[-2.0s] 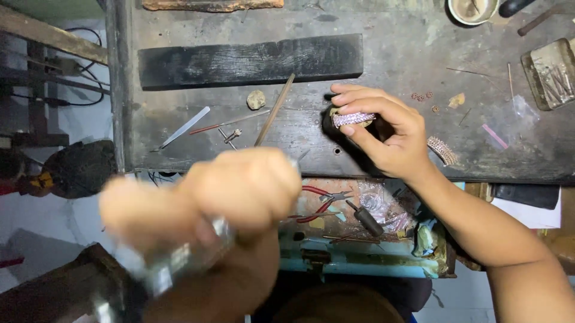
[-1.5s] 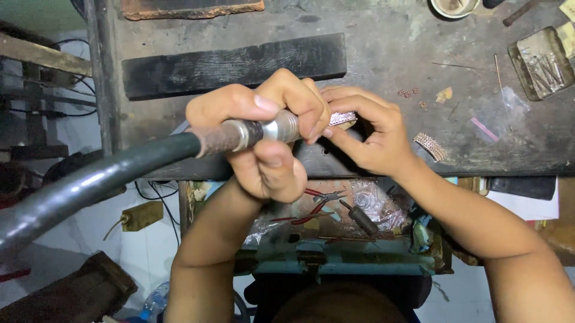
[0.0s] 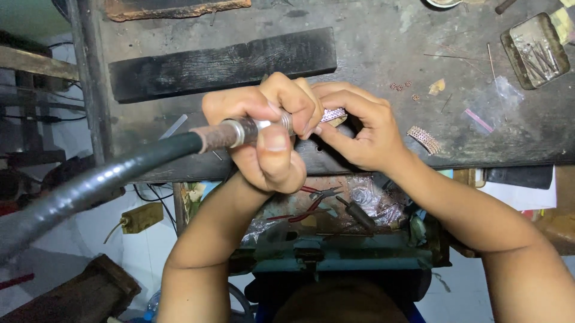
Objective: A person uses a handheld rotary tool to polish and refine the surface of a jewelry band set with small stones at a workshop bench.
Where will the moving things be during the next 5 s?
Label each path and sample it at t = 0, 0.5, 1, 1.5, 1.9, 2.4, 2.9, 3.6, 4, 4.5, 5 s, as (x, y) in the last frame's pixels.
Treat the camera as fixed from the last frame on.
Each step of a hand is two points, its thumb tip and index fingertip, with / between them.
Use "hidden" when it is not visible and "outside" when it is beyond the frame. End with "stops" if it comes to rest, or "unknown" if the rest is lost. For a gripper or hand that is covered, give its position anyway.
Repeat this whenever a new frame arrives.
metal rotary tool handpiece with black flexible shaft: (265, 127) (286, 145) (268, 145) (242, 134) (249, 134) (256, 131) (262, 133) (254, 137) (239, 131) (245, 131) (294, 126)
left hand: (277, 123)/(266, 113) (306, 155)/(300, 147) (279, 154)/(280, 142) (248, 137)/(250, 121) (254, 138)/(255, 119) (259, 135)/(260, 116) (274, 144)/(268, 122) (264, 146)/(264, 126) (241, 137)/(247, 120) (248, 137)/(254, 120) (313, 137)/(309, 128)

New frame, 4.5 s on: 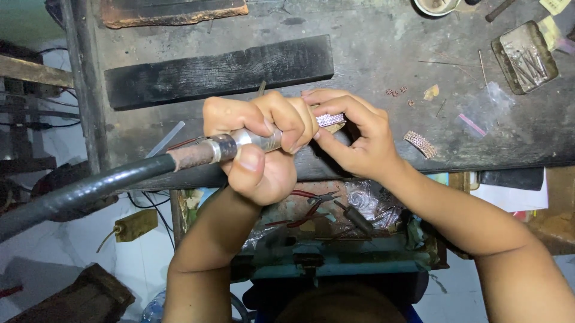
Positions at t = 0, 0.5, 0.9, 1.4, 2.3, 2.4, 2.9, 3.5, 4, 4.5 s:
metal rotary tool handpiece with black flexible shaft: (250, 141) (297, 134) (319, 137) (242, 124) (248, 126) (252, 125) (309, 111) (278, 110) (281, 106) (284, 109)
left hand: (253, 147)/(258, 129) (317, 146)/(312, 136) (362, 172)/(342, 139) (240, 125)/(249, 110) (248, 128)/(257, 114) (258, 126)/(259, 112) (327, 134)/(326, 101) (278, 139)/(290, 90) (278, 129)/(291, 81) (284, 133)/(296, 86)
right hand: (313, 128)/(315, 115) (315, 127)/(321, 121) (314, 139)/(334, 134) (310, 129)/(312, 114) (310, 129)/(314, 116) (310, 129)/(315, 115) (315, 129)/(323, 117) (311, 127)/(316, 121) stops

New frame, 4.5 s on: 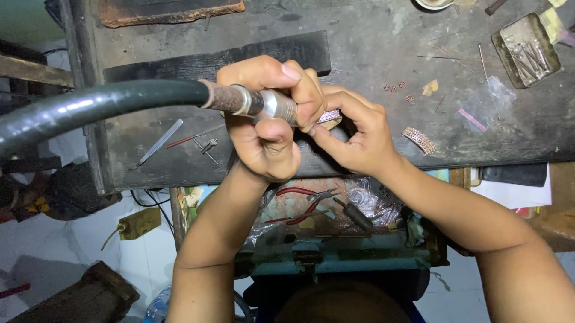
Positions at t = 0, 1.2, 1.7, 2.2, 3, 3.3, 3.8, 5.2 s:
metal rotary tool handpiece with black flexible shaft: (273, 105) (295, 131) (270, 142) (237, 134) (253, 133) (269, 129) (270, 136) (257, 129)
left hand: (272, 128)/(286, 81) (313, 156)/(307, 138) (277, 175)/(290, 134) (219, 163)/(250, 121) (244, 160)/(266, 123) (277, 154)/(287, 121) (279, 164)/(291, 126) (256, 142)/(272, 121)

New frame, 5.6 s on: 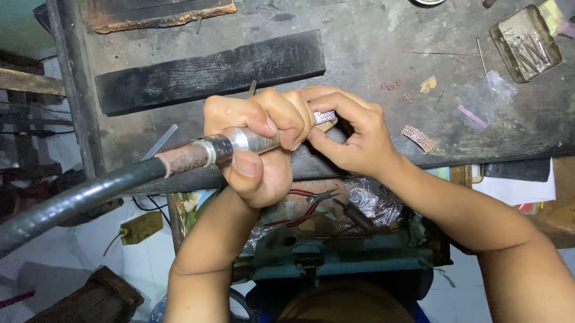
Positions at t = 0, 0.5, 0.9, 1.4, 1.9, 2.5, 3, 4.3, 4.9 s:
metal rotary tool handpiece with black flexible shaft: (248, 139) (293, 135) (308, 137) (228, 134) (239, 131) (253, 128) (323, 130) (103, 163) (192, 142)
stone-set jewelry band mounted on a holder: (323, 116) (322, 116) (320, 117) (319, 117) (321, 117) (323, 117) hidden (296, 121) (308, 119)
left hand: (246, 153)/(263, 129) (328, 158)/(314, 149) (354, 177)/(336, 134) (215, 153)/(247, 121) (229, 147)/(256, 119) (257, 140)/(275, 122) (354, 157)/(344, 122) (63, 177)/(117, 148) (192, 146)/(219, 133)
right hand: (304, 124)/(304, 113) (310, 127)/(322, 136) (298, 138)/(331, 135) (301, 128)/(305, 113) (302, 129)/(308, 113) (304, 126)/(307, 115) (317, 129)/(335, 132) (280, 140)/(290, 105) (299, 128)/(311, 108)

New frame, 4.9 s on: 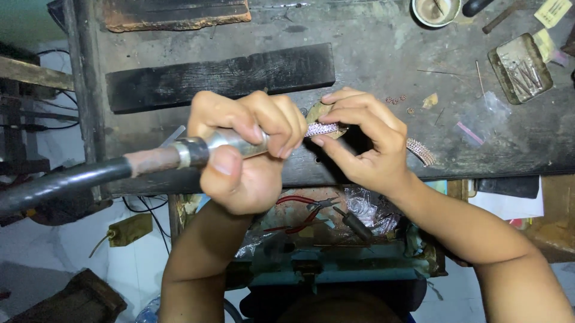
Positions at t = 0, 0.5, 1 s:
metal rotary tool handpiece with black flexible shaft: (230, 144) (246, 142) (256, 144)
left hand: (233, 147)/(252, 136) (253, 148)/(271, 140) (267, 155)/(280, 141)

